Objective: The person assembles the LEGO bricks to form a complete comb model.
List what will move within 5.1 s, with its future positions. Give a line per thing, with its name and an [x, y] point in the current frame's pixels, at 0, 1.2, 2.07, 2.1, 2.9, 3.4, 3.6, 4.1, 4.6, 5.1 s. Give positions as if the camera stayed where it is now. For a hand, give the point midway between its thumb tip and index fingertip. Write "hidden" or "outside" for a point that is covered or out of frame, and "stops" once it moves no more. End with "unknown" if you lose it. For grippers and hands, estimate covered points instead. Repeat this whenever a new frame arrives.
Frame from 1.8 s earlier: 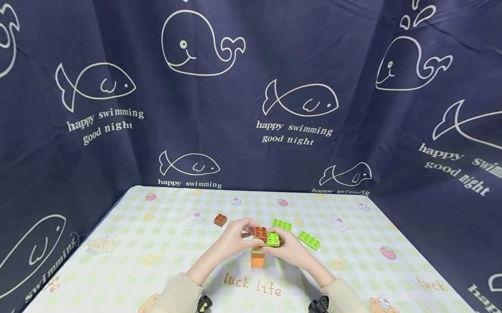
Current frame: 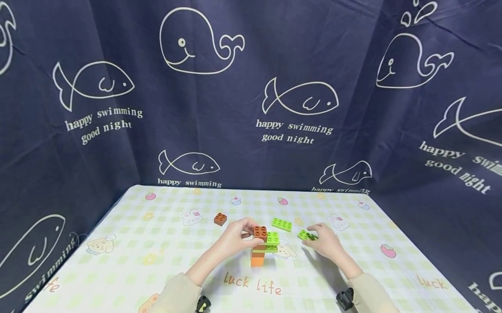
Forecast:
lime green 2x4 plate: [307, 237] [308, 238] [308, 236] [308, 236] [307, 227] [303, 223] [300, 221] [292, 220] [284, 219] [273, 226]
right hand: [311, 237] [314, 242] [315, 239] [315, 239] [312, 229] [308, 224] [304, 222] [296, 220] [287, 222] [276, 228]

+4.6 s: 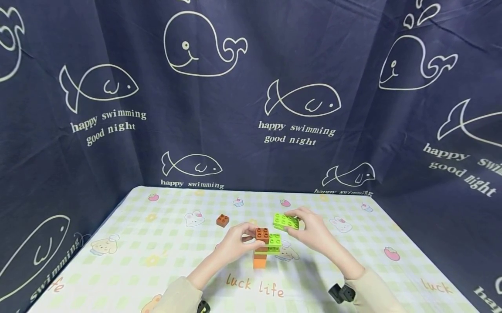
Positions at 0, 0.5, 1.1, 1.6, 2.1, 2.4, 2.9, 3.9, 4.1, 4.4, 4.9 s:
lime green 2x4 plate: [286, 221] [276, 227] [270, 228] [269, 229] stops
right hand: [290, 223] [278, 229] [274, 229] [272, 230] [273, 232] stops

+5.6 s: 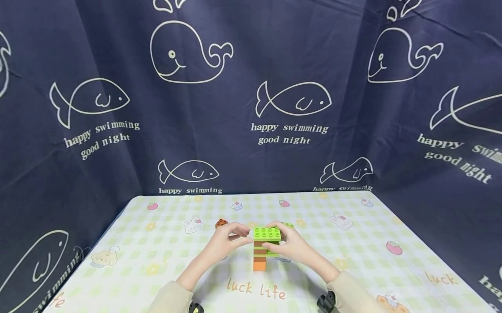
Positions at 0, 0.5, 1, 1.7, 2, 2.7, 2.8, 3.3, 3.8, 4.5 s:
left hand: [255, 237] [243, 228] [235, 223] [231, 218] [229, 219] [227, 223] [227, 223] [226, 226] [226, 223] [229, 222]

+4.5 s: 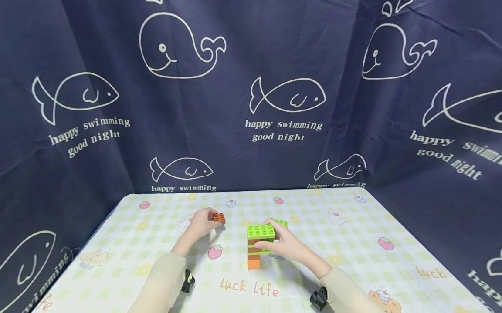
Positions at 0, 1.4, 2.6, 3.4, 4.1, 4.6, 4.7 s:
brown 2x2 brick: [219, 218] [236, 215] [250, 221] [253, 225] stops
left hand: [223, 220] [241, 216] [256, 221] [259, 227] stops

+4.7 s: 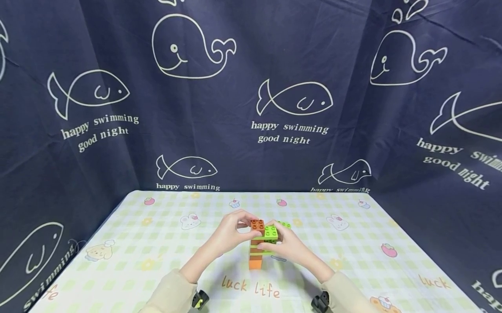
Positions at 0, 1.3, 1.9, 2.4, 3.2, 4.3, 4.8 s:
right hand: [264, 240] [276, 240] [287, 231] [286, 230] [285, 221] [285, 223] [285, 225]

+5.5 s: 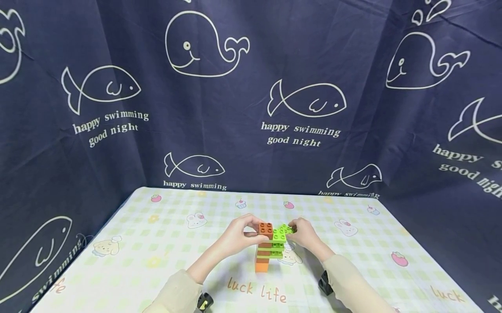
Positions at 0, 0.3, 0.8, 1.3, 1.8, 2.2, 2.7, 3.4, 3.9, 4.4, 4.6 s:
lime green 2x4 plate: [286, 229] [286, 229] [287, 229] [288, 230] [291, 227] [293, 225] [294, 221] [288, 215] [282, 216] [277, 219] [275, 221]
right hand: [293, 232] [294, 233] [294, 233] [294, 233] [293, 229] [297, 228] [298, 223] [291, 216] [285, 218] [279, 221] [277, 222]

